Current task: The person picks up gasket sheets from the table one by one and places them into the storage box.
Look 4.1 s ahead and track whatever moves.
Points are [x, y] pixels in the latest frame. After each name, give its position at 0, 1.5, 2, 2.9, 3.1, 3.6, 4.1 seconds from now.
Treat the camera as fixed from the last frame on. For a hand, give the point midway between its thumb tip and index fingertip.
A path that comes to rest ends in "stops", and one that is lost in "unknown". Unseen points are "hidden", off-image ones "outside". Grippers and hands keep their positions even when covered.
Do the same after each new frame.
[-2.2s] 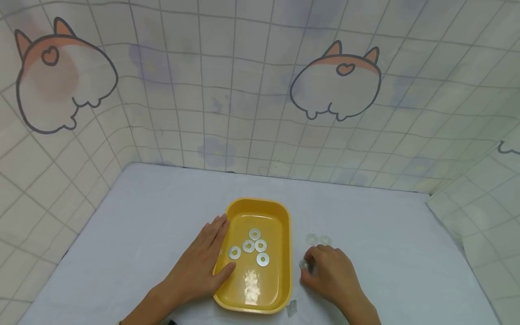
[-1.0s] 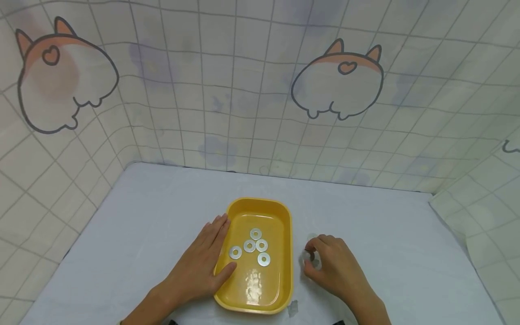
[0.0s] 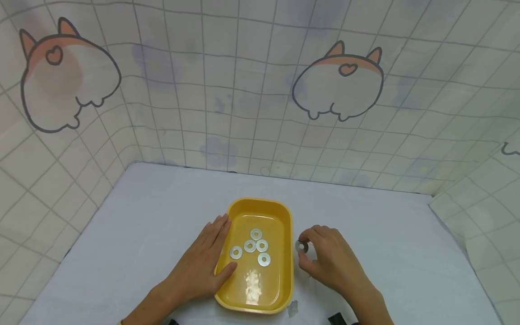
silver metal washer: [301, 246] [272, 244] [263, 247] [254, 250] [253, 252] [248, 264] [248, 264]
right hand: [299, 246] [271, 243] [262, 247] [254, 249] [253, 249] [248, 252] [267, 241]

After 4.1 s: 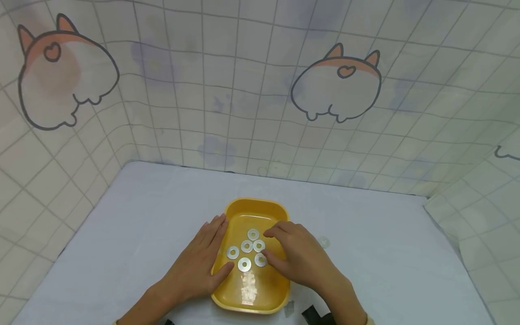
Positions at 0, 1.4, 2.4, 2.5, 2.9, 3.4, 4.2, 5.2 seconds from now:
right hand: [264, 241] [314, 234] [317, 241] [316, 242] [318, 240] [321, 243] stops

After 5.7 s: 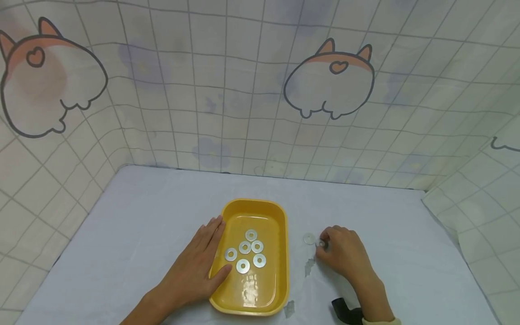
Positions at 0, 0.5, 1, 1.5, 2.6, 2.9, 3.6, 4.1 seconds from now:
silver metal washer: [320, 243] [315, 242] [312, 241] [310, 241] [300, 242] [292, 244] [281, 242] [270, 249]
right hand: [319, 241] [314, 240] [310, 239] [308, 240] [296, 240] [289, 243] [279, 243] [269, 249]

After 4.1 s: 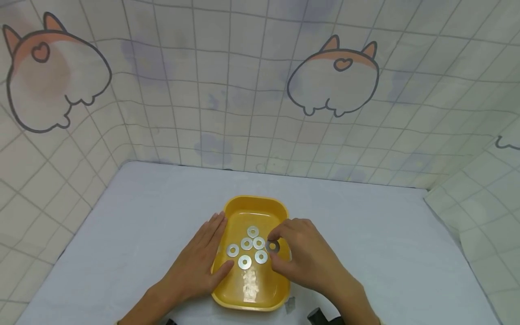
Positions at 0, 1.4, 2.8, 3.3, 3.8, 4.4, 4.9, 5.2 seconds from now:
silver metal washer: [272, 246] [265, 256] [261, 269] stops
right hand: [270, 246] [263, 256] [284, 238] [297, 231] [301, 232] [303, 233] stops

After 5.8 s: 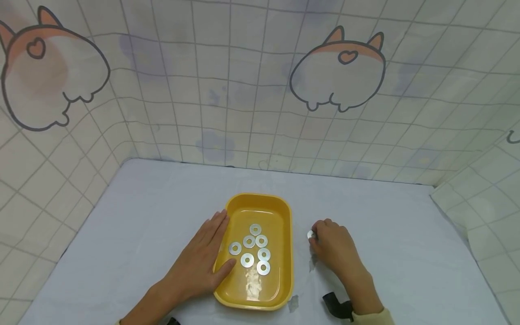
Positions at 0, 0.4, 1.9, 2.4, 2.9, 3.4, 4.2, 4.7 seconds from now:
silver metal washer: [311, 235] hidden [311, 237] [309, 236] [308, 234] [306, 234] [292, 238] [277, 246]
right hand: [310, 234] [311, 237] [311, 235] [308, 232] [305, 232] [304, 233] [292, 237] [275, 244]

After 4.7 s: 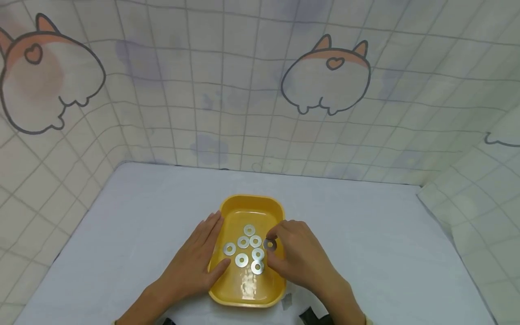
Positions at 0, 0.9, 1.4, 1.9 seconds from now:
silver metal washer: [271, 245] [248, 258] [246, 261] [243, 263]
right hand: [269, 243] [249, 257] [246, 260] [242, 261]

